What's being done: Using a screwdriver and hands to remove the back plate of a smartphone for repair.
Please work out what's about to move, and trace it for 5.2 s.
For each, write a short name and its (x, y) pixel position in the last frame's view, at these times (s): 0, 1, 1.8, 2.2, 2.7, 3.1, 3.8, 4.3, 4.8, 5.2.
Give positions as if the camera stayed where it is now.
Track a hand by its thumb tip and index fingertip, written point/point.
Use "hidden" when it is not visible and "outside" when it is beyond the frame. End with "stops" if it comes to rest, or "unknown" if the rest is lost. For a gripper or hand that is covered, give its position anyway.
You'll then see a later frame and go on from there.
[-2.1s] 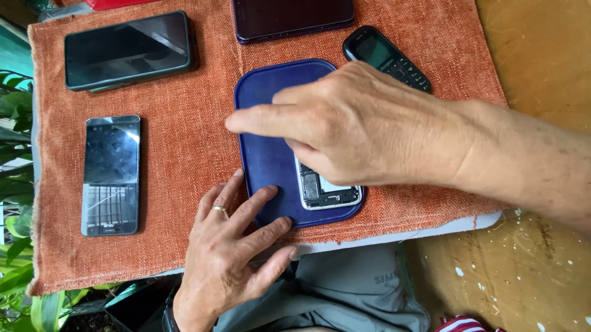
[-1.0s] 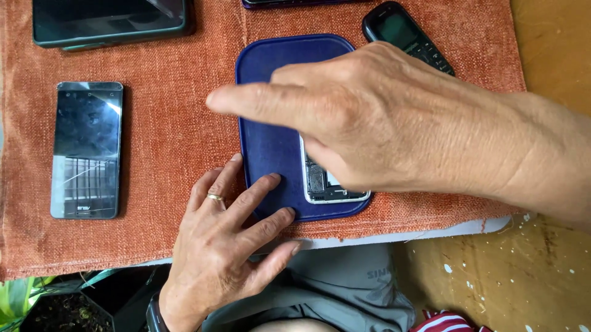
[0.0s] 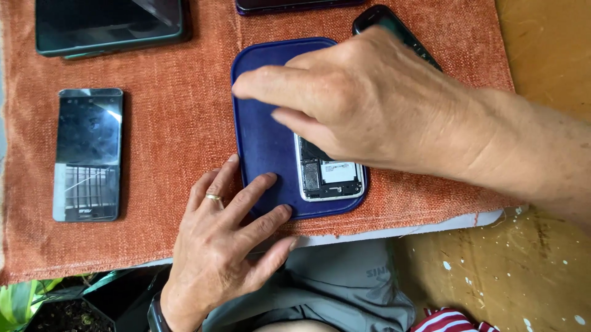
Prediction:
left hand: (303, 242)/(288, 211) (302, 242)/(292, 209) (315, 252)/(311, 211) (314, 253)/(314, 211) (310, 210)/(305, 189) (324, 190)/(310, 173) (339, 224)/(319, 184) (342, 228)/(324, 188) (338, 227)/(323, 193) (338, 232)/(325, 191)
right hand: (282, 100)/(250, 89) (299, 104)/(228, 91) (293, 92)/(247, 68) (281, 102)/(254, 79) (297, 99)/(246, 71) (303, 98)/(249, 86) (283, 92)/(261, 78) (313, 90)/(272, 88) (301, 95)/(278, 98) (275, 101)/(254, 73)

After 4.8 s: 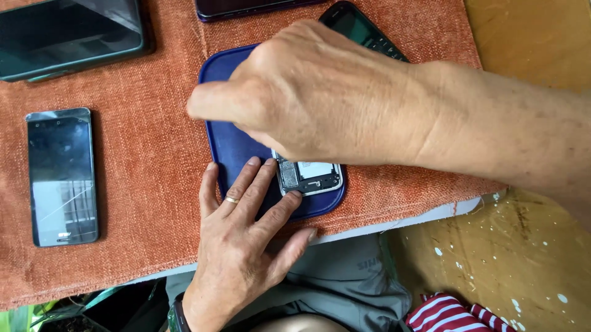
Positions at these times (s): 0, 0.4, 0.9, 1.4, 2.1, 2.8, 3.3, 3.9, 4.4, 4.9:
right hand: (259, 105)/(234, 111) (234, 113)/(207, 87) (246, 95)/(216, 92) (254, 110)/(192, 105) (239, 99)/(191, 96) (237, 105)/(202, 94) (248, 104)/(203, 97) (254, 119)/(244, 124) (250, 107)/(206, 110) (248, 114)/(208, 112)

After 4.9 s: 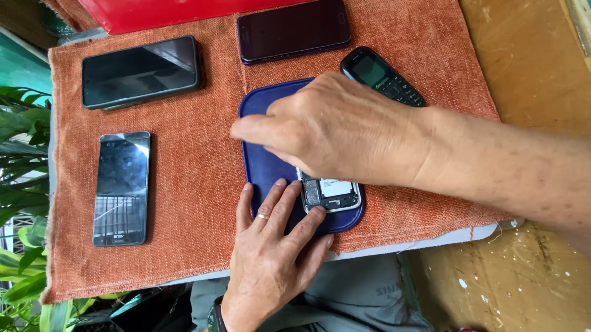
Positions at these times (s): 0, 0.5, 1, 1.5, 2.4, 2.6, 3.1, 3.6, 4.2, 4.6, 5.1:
right hand: (283, 137)/(252, 135) (280, 137)/(234, 128) (277, 136)/(244, 128) (283, 134)/(242, 129) (286, 142)/(246, 135) (296, 128)/(232, 129) (282, 132)/(273, 139) (282, 128)/(280, 134) (294, 134)/(283, 145) (294, 136)/(285, 141) (296, 132)/(249, 138)

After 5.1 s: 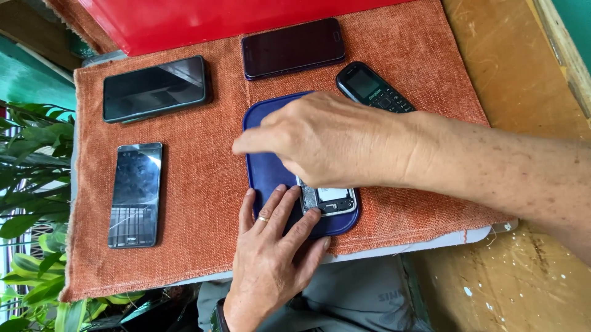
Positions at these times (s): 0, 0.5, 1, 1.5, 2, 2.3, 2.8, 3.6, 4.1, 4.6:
right hand: (290, 140)/(247, 146) (284, 145)/(283, 150) (270, 144)/(287, 144) (287, 137)/(270, 144) (286, 147)/(266, 154) (292, 149)/(243, 148) (280, 139)/(292, 145) (284, 136)/(284, 148) (283, 141)/(240, 140) (285, 145)/(276, 149)

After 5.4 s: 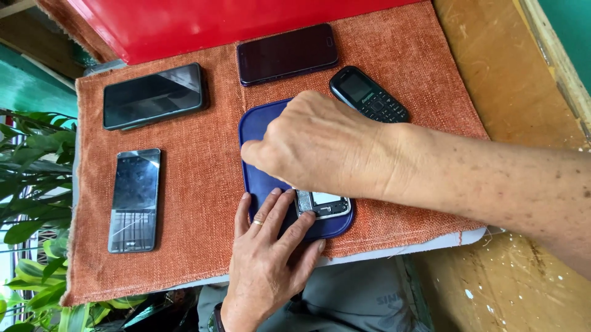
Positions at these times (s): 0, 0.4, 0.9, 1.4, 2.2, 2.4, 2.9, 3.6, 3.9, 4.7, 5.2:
right hand: (281, 152)/(281, 159) (278, 148)/(277, 157) (269, 155)/(246, 148) (288, 148)/(233, 145) (278, 145)/(262, 148) (269, 142)/(272, 145) (285, 163)/(239, 158) (279, 151)/(231, 122) (269, 146)/(286, 143) (279, 153)/(229, 144) (280, 162)/(230, 160)

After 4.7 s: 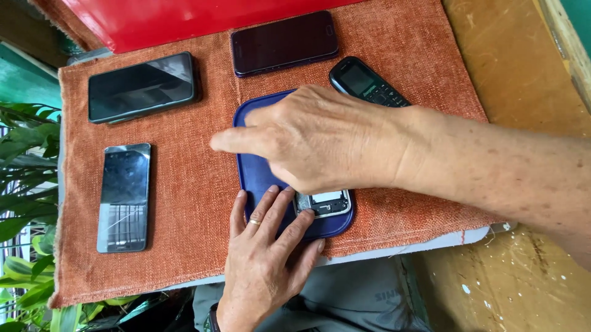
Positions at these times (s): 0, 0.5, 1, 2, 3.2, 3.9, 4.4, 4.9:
small brass-colored screwdriver: hidden hidden hidden hidden hidden hidden (277, 135) (268, 98)
right hand: (275, 150)/(221, 140) (276, 160)/(223, 157) (275, 137)/(273, 148) (285, 137)/(240, 145) (280, 151)/(243, 151) (261, 149)/(224, 136) (263, 145)/(227, 128) (261, 99)/(244, 71)

